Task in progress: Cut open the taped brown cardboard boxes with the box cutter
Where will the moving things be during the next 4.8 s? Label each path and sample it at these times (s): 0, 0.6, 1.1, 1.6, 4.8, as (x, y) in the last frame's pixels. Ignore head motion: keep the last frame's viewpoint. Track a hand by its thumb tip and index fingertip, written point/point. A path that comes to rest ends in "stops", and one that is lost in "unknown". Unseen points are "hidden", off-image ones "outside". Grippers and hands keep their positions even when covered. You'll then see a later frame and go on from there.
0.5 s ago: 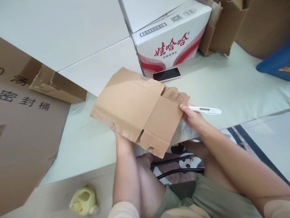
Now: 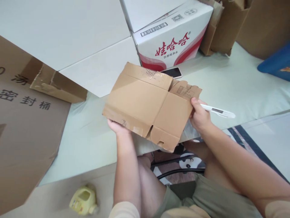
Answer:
flattened brown cardboard box: (150, 105) (150, 107) (156, 104) (191, 63) (248, 34)
white box cutter: (217, 111) (216, 112) (221, 113) (244, 113) (263, 54)
right hand: (192, 98)/(192, 108) (192, 97)/(190, 106) (195, 98)/(191, 103) (239, 82)/(224, 90) (239, 45)/(242, 39)

